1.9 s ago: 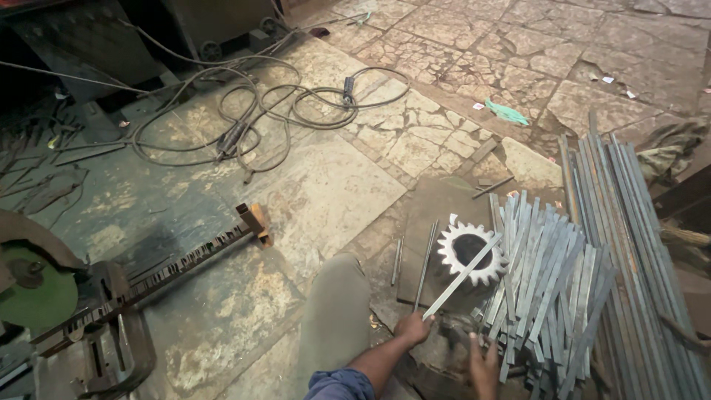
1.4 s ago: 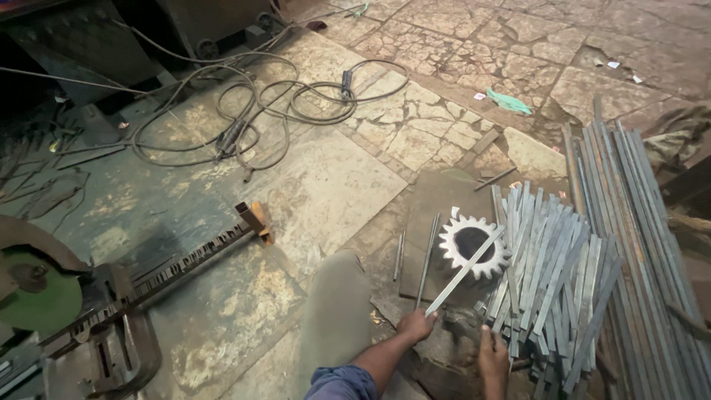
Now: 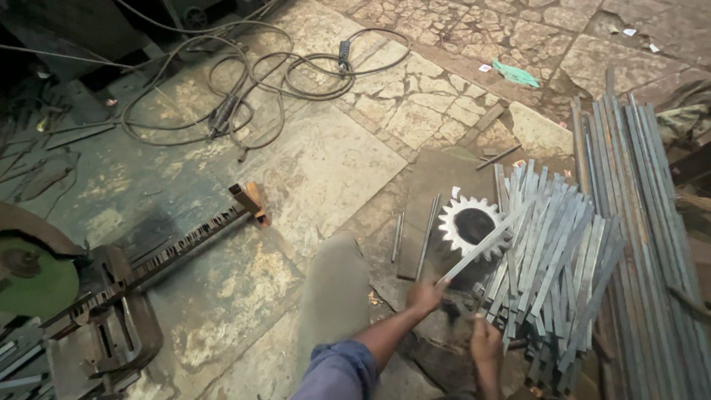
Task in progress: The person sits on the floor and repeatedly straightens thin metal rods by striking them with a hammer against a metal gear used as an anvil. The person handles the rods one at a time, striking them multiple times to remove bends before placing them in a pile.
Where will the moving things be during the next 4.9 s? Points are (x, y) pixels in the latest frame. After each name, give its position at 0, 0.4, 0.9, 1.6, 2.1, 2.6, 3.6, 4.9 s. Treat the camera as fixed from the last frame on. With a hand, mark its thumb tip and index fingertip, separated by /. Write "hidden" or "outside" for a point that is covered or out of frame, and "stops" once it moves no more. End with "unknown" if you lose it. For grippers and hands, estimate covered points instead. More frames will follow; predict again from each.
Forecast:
metal-handled hammer: (473, 316) (473, 325) (467, 324) (467, 324) (468, 323) (456, 323) (577, 232) (491, 284)
flat metal rod: (429, 238) (429, 238) (429, 238) (422, 240) (423, 241) (436, 237) (468, 265) (523, 265)
left hand: (449, 279)/(438, 287) (484, 289)/(479, 287) (413, 294)/(400, 274) (412, 304)/(411, 301) (413, 304)/(407, 301) (418, 270)/(410, 280) (425, 301)/(425, 319) (487, 279)/(498, 289)
right hand: (478, 313)/(474, 316) (482, 318)/(476, 322) (473, 324)/(467, 330) (480, 321)/(467, 330) (481, 325)/(466, 329) (462, 329)/(454, 327) (545, 264)/(552, 248) (472, 329)/(476, 320)

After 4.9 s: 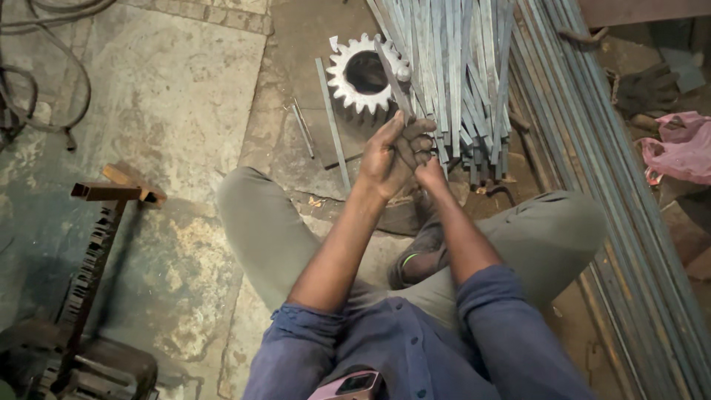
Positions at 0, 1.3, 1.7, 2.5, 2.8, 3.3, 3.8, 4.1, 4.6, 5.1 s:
metal-handled hammer: (413, 111) (419, 109) (414, 109) (429, 104) (428, 114) (429, 110) (461, 14) (414, 93) (414, 108) (418, 111)
flat metal rod: (392, 80) (392, 89) (386, 135) (384, 157) (388, 114) (382, 98) (382, 120) (375, 127) (398, 98) (395, 93)
left hand: (395, 114)/(408, 117) (384, 142)/(383, 149) (377, 182)/(374, 185) (375, 201)/(368, 206) (376, 171)/(380, 187) (370, 155)/(377, 166) (367, 184)/(370, 206) (366, 187)/(370, 208) (403, 132)/(422, 138) (391, 123)/(408, 132)
right hand: (417, 162)/(417, 152) (427, 142)/(431, 158) (426, 138)/(428, 153) (422, 133)/(434, 140) (420, 140)/(429, 150) (426, 132)/(425, 139) (443, 67)/(437, 66) (412, 128)/(420, 134) (407, 153)/(413, 156) (420, 151)/(416, 168)

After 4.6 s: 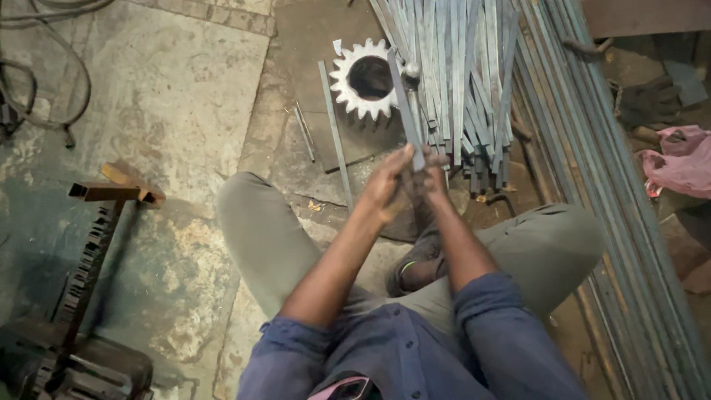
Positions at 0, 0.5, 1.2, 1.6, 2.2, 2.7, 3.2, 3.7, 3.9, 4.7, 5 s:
metal-handled hammer: (419, 111) (422, 114) (407, 102) (418, 109) (422, 108) (438, 95) (423, 46) (408, 143) (389, 199) (378, 193) (371, 165)
flat metal rod: (404, 109) (402, 103) (381, 133) (387, 145) (407, 97) (390, 107) (377, 118) (389, 73) (429, 64) (468, 84) (468, 84)
flat metal rod: (336, 133) (336, 133) (336, 133) (336, 133) (336, 133) (336, 133) (336, 133) (336, 133) (336, 133) (336, 133) (326, 118)
left hand: (409, 144)/(429, 150) (397, 133)/(414, 143) (374, 198)/(374, 207) (385, 199)/(395, 206) (414, 132)/(424, 140) (385, 166)/(392, 173) (363, 190)/(373, 214) (373, 164)/(372, 171) (403, 146)/(404, 138) (344, 194)/(336, 187) (344, 193)/(333, 186)
right hand: (410, 157)/(416, 160) (424, 156)/(420, 172) (419, 137)/(422, 147) (422, 144)/(423, 155) (420, 151)/(416, 163) (441, 137)/(430, 155) (425, 77)/(421, 79) (396, 181)/(401, 190) (384, 210)/(384, 220) (382, 229)/(378, 224) (373, 196)/(370, 193)

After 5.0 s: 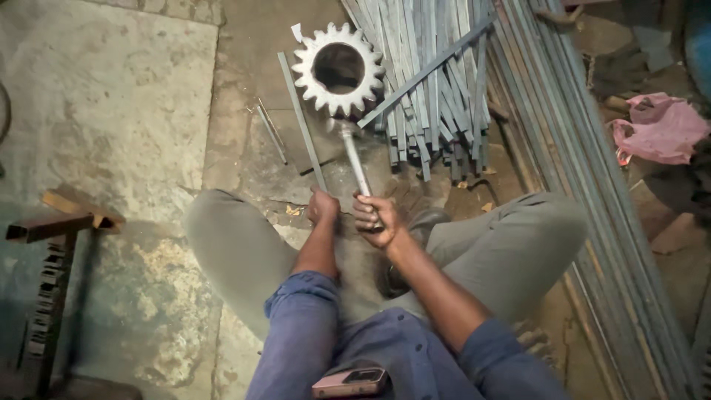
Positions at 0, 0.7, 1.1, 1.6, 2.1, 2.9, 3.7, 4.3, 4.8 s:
metal-handled hammer: (357, 167) (399, 179) (427, 176) (397, 170) (382, 202) (377, 209) (375, 99) (393, 74) outside
flat metal rod: (302, 122) (309, 129) (317, 140) (354, 124) (369, 110) (354, 114) (351, 107) (349, 119) (353, 127)
left hand: (330, 196)/(318, 190) (328, 174)/(320, 186) (325, 179)/(319, 186) (350, 188)/(357, 197) (379, 146)/(396, 147) (350, 131)/(374, 133) (355, 151)/(359, 176) (349, 180)/(356, 203) (347, 191)/(348, 205)
right hand: (363, 198)/(359, 195) (400, 198)/(399, 204) (414, 186)/(419, 195) (394, 195)/(405, 206) (373, 211)/(378, 217) (382, 204)/(370, 223) (391, 128)/(395, 126) (406, 112)/(402, 119) (423, 48)/(410, 34)

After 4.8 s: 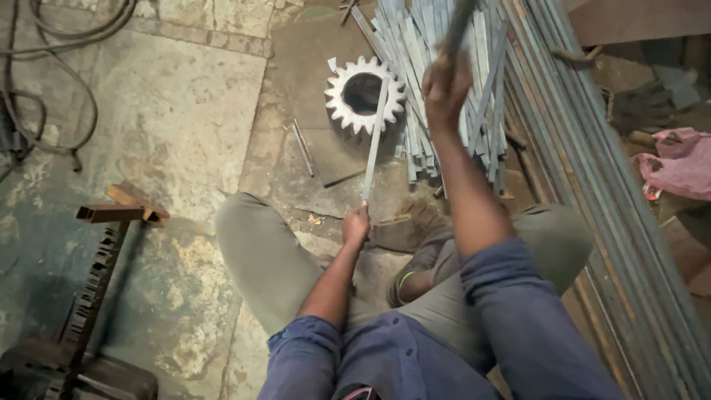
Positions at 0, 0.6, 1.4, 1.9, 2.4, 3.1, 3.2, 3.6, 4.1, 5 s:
metal-handled hammer: (458, 24) (415, 123) (416, 129) (489, 62) (421, 128) (415, 135) (411, 127) (412, 123) (415, 135) (379, 131)
flat metal rod: (377, 139) (391, 130) (387, 118) (388, 94) (373, 69) (382, 147) (384, 141) (384, 107) (376, 130) (364, 109)
left hand: (365, 200)/(366, 215) (382, 171)/(402, 176) (384, 166)/(389, 178) (376, 131)/(374, 133) (361, 144)/(357, 147) (389, 205)/(395, 210) (390, 190)/(398, 194) (384, 131)/(414, 142) (387, 151)/(392, 162) (355, 179)/(354, 180)
right hand: (445, 66)/(435, 54) (418, 158)/(417, 161) (419, 162)/(414, 169) (459, 120)/(454, 107) (424, 159)/(435, 162) (414, 162)/(424, 166) (414, 161)/(421, 166) (419, 161)/(416, 160) (415, 167)/(426, 183) (398, 162)/(410, 160)

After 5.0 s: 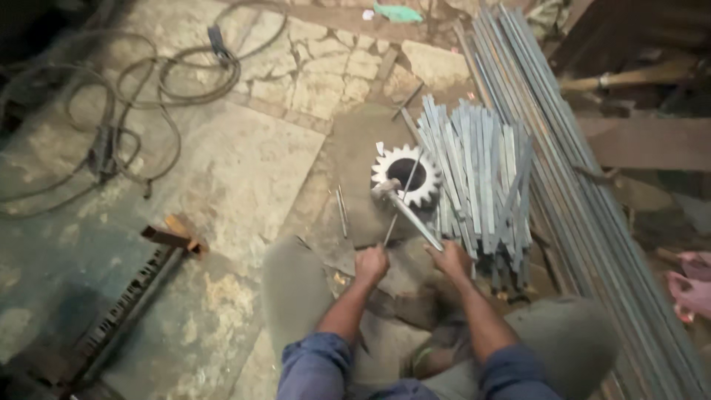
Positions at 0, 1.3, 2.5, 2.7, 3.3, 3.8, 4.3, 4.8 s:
metal-handled hammer: (413, 219) (451, 162) (441, 207) (439, 209) (439, 208) (438, 209) (437, 208) (438, 216)
flat metal rod: (403, 198) (404, 206) (409, 165) (413, 100) (391, 207) (396, 209) (396, 209) (401, 203)
left hand: (383, 257)/(381, 259) (379, 265)/(376, 260) (393, 226)/(400, 236) (406, 201)/(397, 183) (386, 249)/(383, 253) (389, 268)/(383, 248) (387, 266)/(386, 271) (394, 261)/(380, 240)
right hand: (426, 251)/(437, 251) (456, 201)/(453, 221) (429, 239)/(438, 240) (428, 243)/(439, 242) (429, 245)/(438, 248) (427, 245)/(436, 251) stops

